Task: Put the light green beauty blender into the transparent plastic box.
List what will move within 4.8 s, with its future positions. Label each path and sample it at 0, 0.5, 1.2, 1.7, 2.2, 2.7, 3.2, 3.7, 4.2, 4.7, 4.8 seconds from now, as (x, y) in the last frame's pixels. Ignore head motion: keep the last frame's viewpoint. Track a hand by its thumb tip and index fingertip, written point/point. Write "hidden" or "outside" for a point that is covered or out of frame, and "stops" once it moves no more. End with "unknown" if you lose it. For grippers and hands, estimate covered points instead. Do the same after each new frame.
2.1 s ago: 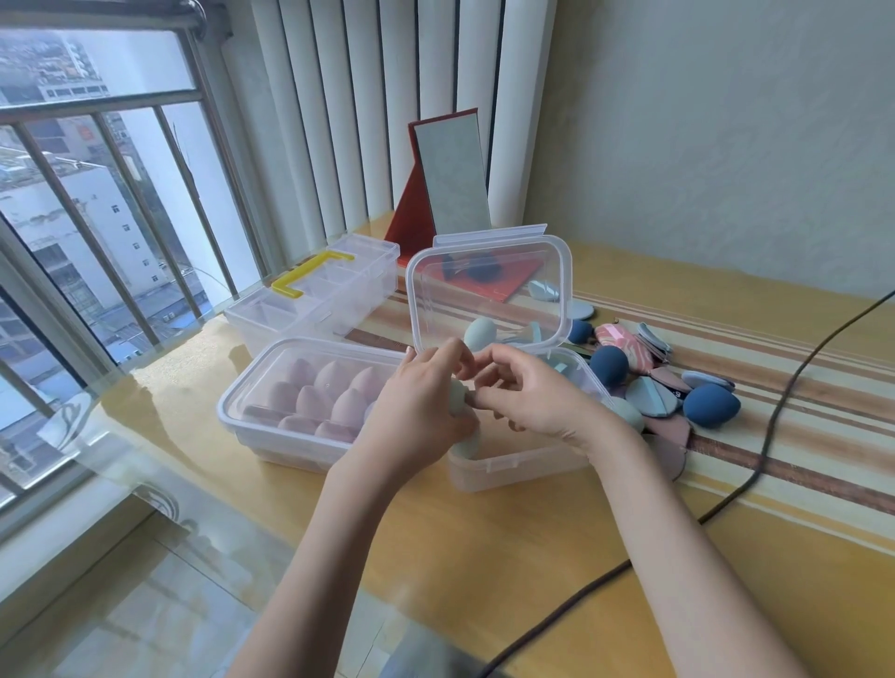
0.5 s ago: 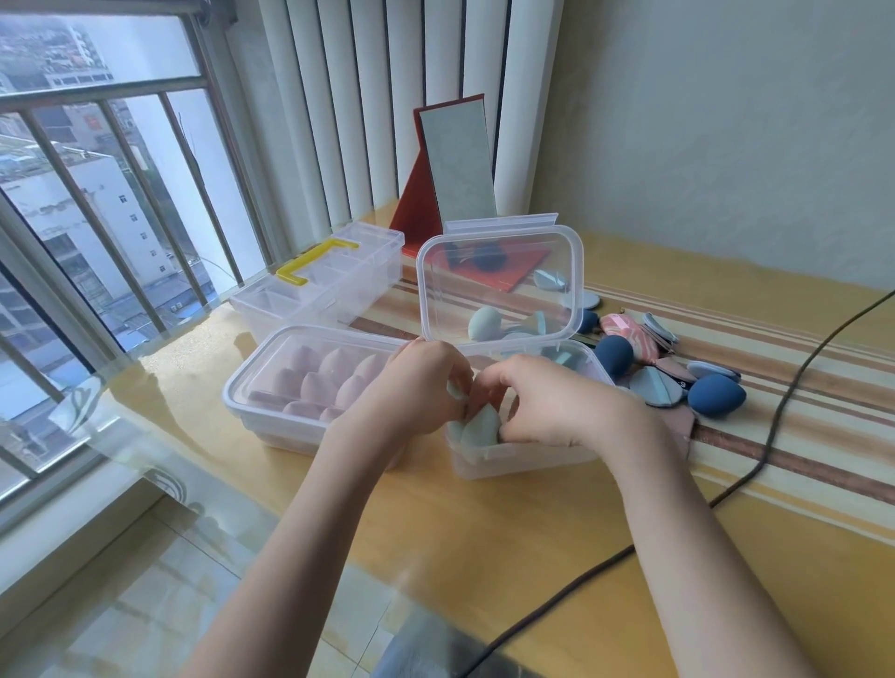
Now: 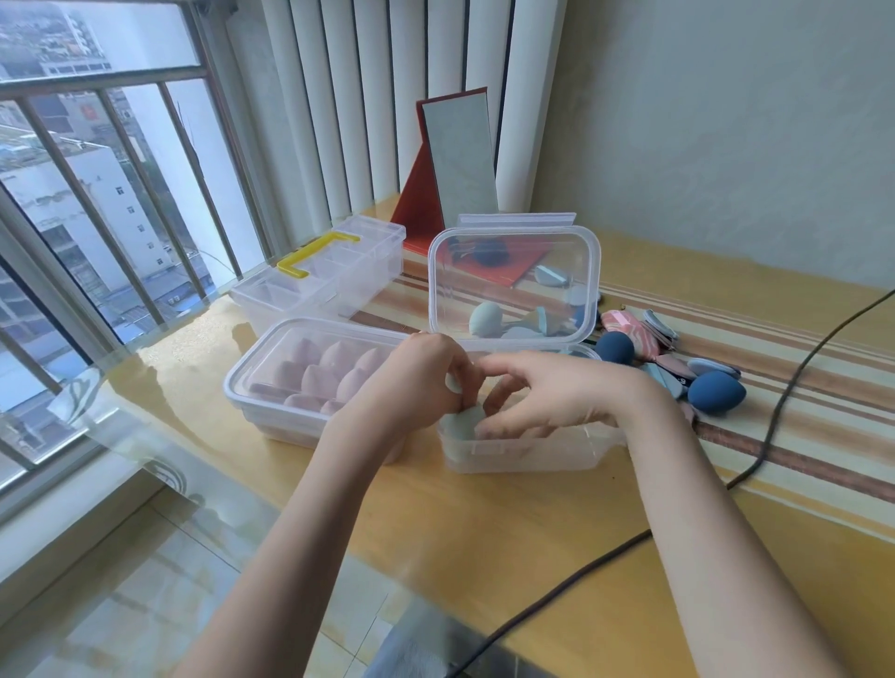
transparent plastic box with hinged lid: (529, 426) (522, 423) (519, 433) (525, 424) (525, 424) (525, 424) (524, 389) (520, 395) (520, 396) (525, 402) (520, 403)
light green beauty blender: (464, 424) (451, 434) (448, 445) (461, 444) stops
light green beauty blender: (453, 383) (452, 383) (450, 407) (453, 405) (463, 409) (468, 407) (465, 403) (465, 403) (465, 403) hidden hidden
light green beauty blender: (626, 398) (626, 398) hidden hidden hidden (629, 406) (574, 288) (519, 271) (557, 286) (598, 304) (607, 310)
light green beauty blender: (485, 319) (485, 319) (485, 319) (485, 319) (485, 319) (485, 319) (485, 319) (485, 319) (487, 297) (573, 273) (596, 280)
left hand: (460, 398)/(470, 399) (459, 396)/(469, 384) (463, 368)/(483, 371) (427, 382)/(482, 377) (438, 388)/(500, 392) (441, 373)/(488, 381) (435, 378)/(475, 375) (428, 387)/(465, 392) (426, 391)/(463, 393) (465, 347)/(509, 350) (503, 332)/(540, 336)
right hand: (473, 431)/(457, 396) (466, 434)/(451, 435) (508, 424)/(459, 427) (516, 408)/(470, 422) (516, 372)/(495, 395) (599, 391)/(598, 387) (561, 296)/(544, 266) (492, 276)/(491, 260) (472, 292)/(487, 293) (582, 254)/(571, 270) (600, 263)/(598, 277)

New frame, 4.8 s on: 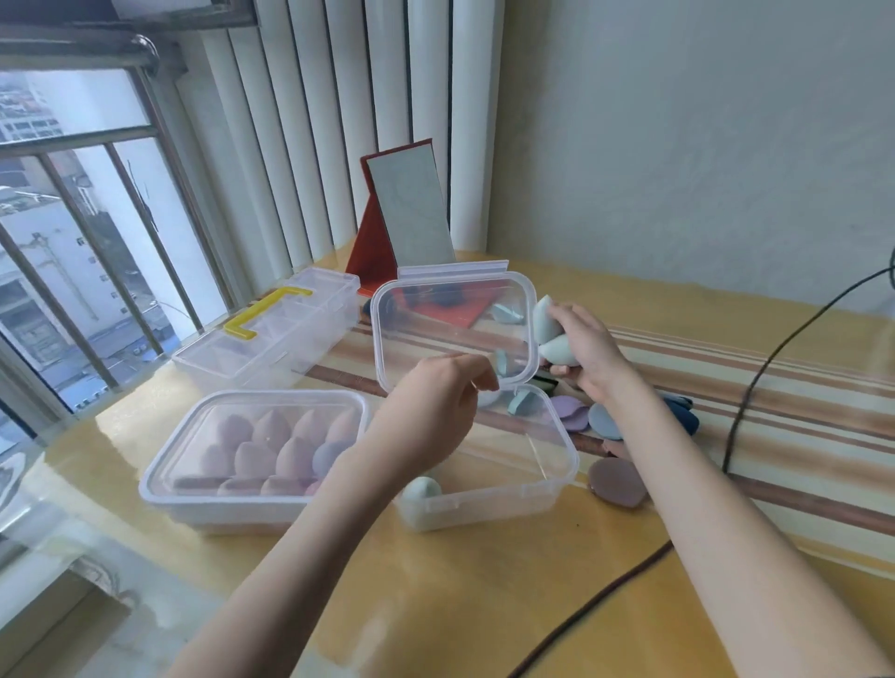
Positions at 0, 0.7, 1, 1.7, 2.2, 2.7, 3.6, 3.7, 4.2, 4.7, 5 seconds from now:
light green beauty blender: (558, 351) (504, 391) (465, 394) (455, 396) (454, 402) (455, 400) (443, 421) (441, 423) (435, 433) stops
light green beauty blender: (545, 322) (515, 356) (463, 361) (454, 362) (460, 361) (458, 367) (394, 406) (409, 406) (436, 407) (463, 403) (450, 444)
dark blue beauty blender: (565, 386) (565, 386) (565, 386) (565, 386) (585, 353) (606, 320) (449, 432) (449, 433) (451, 436) (451, 432) (445, 422)
left hand: (454, 384)/(491, 385) (508, 316)/(530, 337) (455, 325)/(475, 356) (445, 333)/(464, 357) (431, 321)/(451, 366) (432, 322)/(457, 347) (406, 352)/(412, 404) (419, 347)/(419, 401) (436, 360)/(441, 388) (443, 364)/(454, 390) (420, 328)/(431, 382)
right hand: (548, 303)/(548, 317) (534, 326)/(517, 354) (600, 317)/(565, 358) (550, 382)/(536, 374) (543, 345)/(543, 355) (578, 337)/(606, 313) (456, 431)/(451, 422) (462, 424)/(458, 418) (475, 393)/(455, 391) (475, 383)/(489, 366) (442, 447)/(453, 392)

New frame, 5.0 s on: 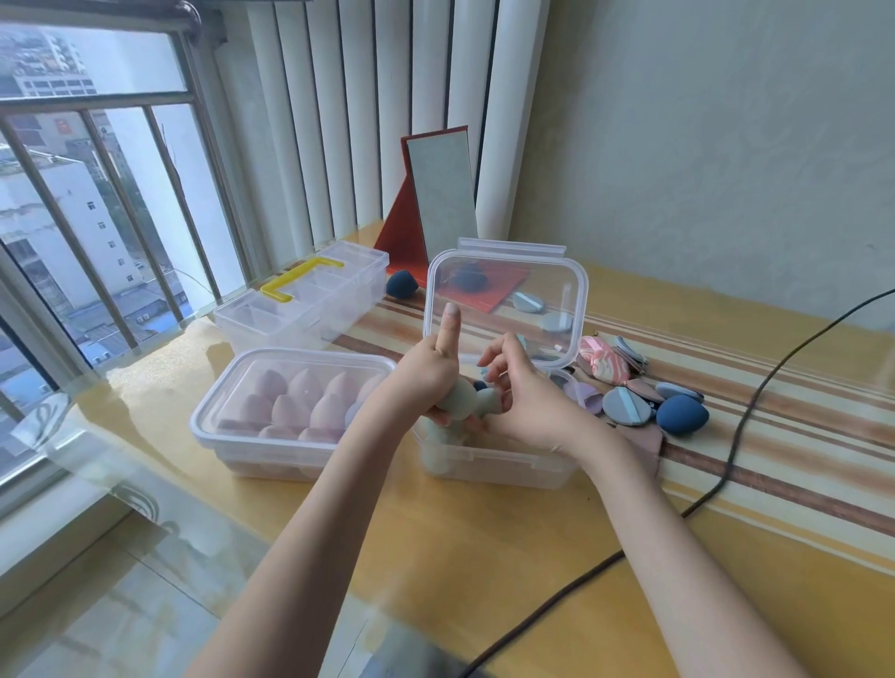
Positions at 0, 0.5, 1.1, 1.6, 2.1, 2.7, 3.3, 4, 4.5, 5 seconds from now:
light green beauty blender: (459, 398) (461, 398) (467, 390) (477, 376) (496, 398) (482, 404) (473, 405) stops
light green beauty blender: (487, 403) (479, 418) (475, 426) (473, 437) stops
left hand: (455, 302)/(459, 356) (457, 302)/(459, 359) (480, 322)/(471, 378) (463, 304)/(471, 369) (483, 418)/(492, 380) (470, 417)/(495, 394) (446, 406)/(492, 386) (454, 403)/(482, 386) (454, 383)/(481, 374) (442, 382)/(480, 383)
right hand: (465, 416)/(479, 366) (453, 414)/(472, 385) (469, 414)/(464, 366) (471, 394)/(479, 387) (483, 410)/(488, 386) (485, 438)/(473, 426) (532, 387)/(515, 385) (502, 394)/(488, 389) (511, 419)/(498, 408) (492, 450)/(489, 435)

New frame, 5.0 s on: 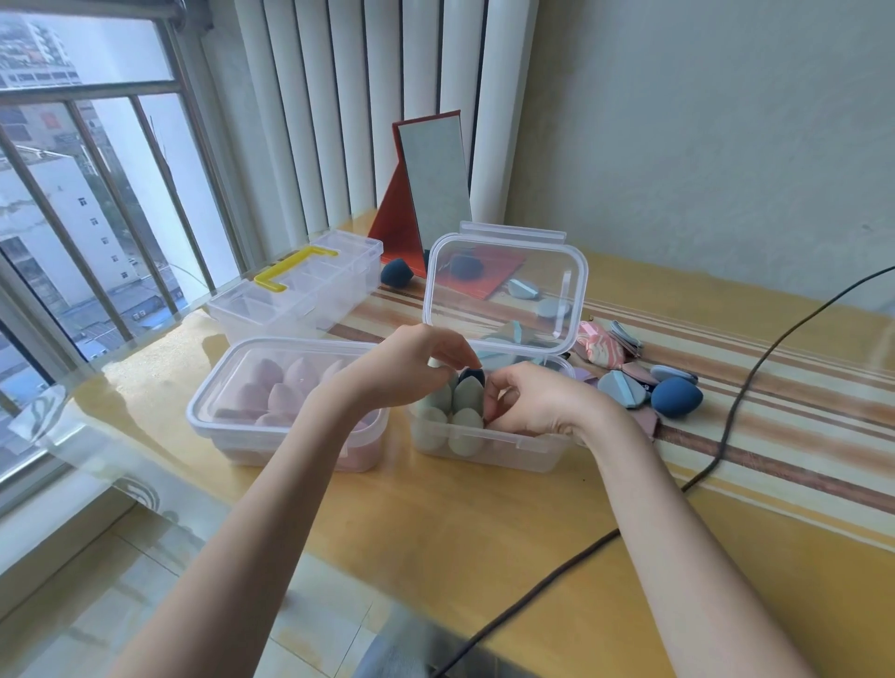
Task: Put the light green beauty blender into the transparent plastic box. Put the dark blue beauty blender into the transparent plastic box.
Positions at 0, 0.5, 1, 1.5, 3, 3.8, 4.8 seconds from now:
dark blue beauty blender: (464, 267) (464, 267) (464, 267) (464, 267) (483, 272) (503, 371) (485, 354)
dark blue beauty blender: (675, 397) (675, 397) (675, 397) (675, 397) (675, 397) hidden (655, 378)
left hand: (438, 368)/(476, 368) (393, 293)/(427, 296) (387, 281)/(399, 284) (396, 278)/(404, 267) (496, 299)/(478, 271) (526, 392)/(497, 369) (518, 364)/(490, 352)
right hand: (488, 434)/(485, 419) (562, 350)/(549, 346) (599, 290)/(606, 274) (535, 253)/(520, 246) (622, 287)/(609, 284) (646, 375)/(638, 365) (647, 380)/(641, 365)

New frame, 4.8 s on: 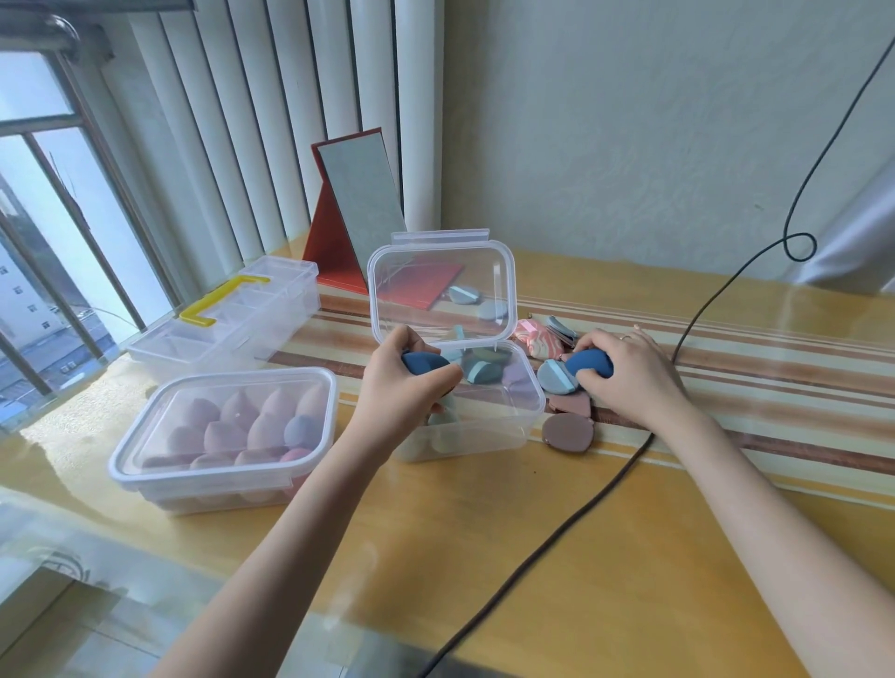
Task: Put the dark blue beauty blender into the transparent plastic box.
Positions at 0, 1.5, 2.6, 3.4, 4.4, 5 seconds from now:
dark blue beauty blender: hidden hidden (442, 333) (456, 363) (486, 387) (497, 357)
dark blue beauty blender: (424, 363) (448, 338) (487, 374) (473, 404) hidden (477, 387)
dark blue beauty blender: (589, 365) (452, 370) stops
left hand: (457, 369)/(428, 361) (476, 331)/(453, 331) (461, 349)/(453, 331) (471, 387)/(467, 357) (484, 403)/(482, 361) (489, 401)/(488, 363)
right hand: (583, 367)/(577, 354) (469, 366)/(454, 323) (485, 393)/(482, 353) (482, 389)/(483, 363) (500, 363)/(497, 372) (465, 346)/(489, 352)

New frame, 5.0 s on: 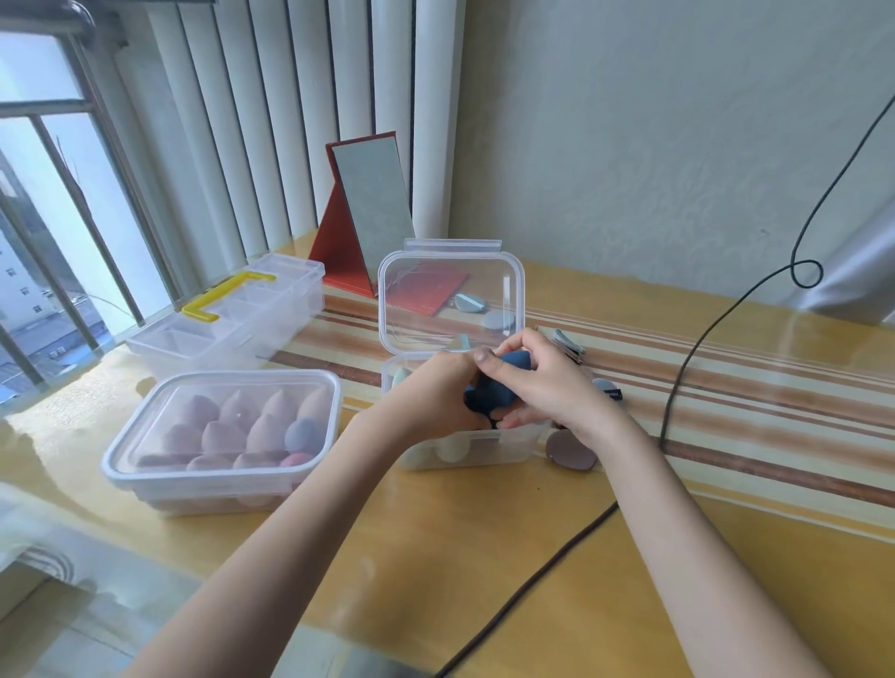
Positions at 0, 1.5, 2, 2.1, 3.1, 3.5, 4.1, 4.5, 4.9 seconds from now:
dark blue beauty blender: (506, 369) (502, 413) (491, 419) (490, 419) (484, 426) (483, 434) stops
dark blue beauty blender: (482, 398) (472, 408) (465, 402) (465, 402) (469, 399) stops
left hand: (495, 413)/(495, 374) (463, 393)/(488, 394) (454, 408)/(468, 387) (458, 410)/(470, 388) (464, 392)/(476, 370) (463, 402)/(474, 368) (470, 401)/(466, 372) (467, 414)/(471, 416) (460, 425)/(462, 419)
right hand: (474, 357)/(497, 364) (514, 414)/(485, 400) (499, 417)/(474, 401) (497, 416)/(473, 399) (486, 429)/(486, 402) (471, 428)/(487, 414) (477, 423)/(489, 398) (466, 408)/(478, 381) (469, 402)/(481, 381)

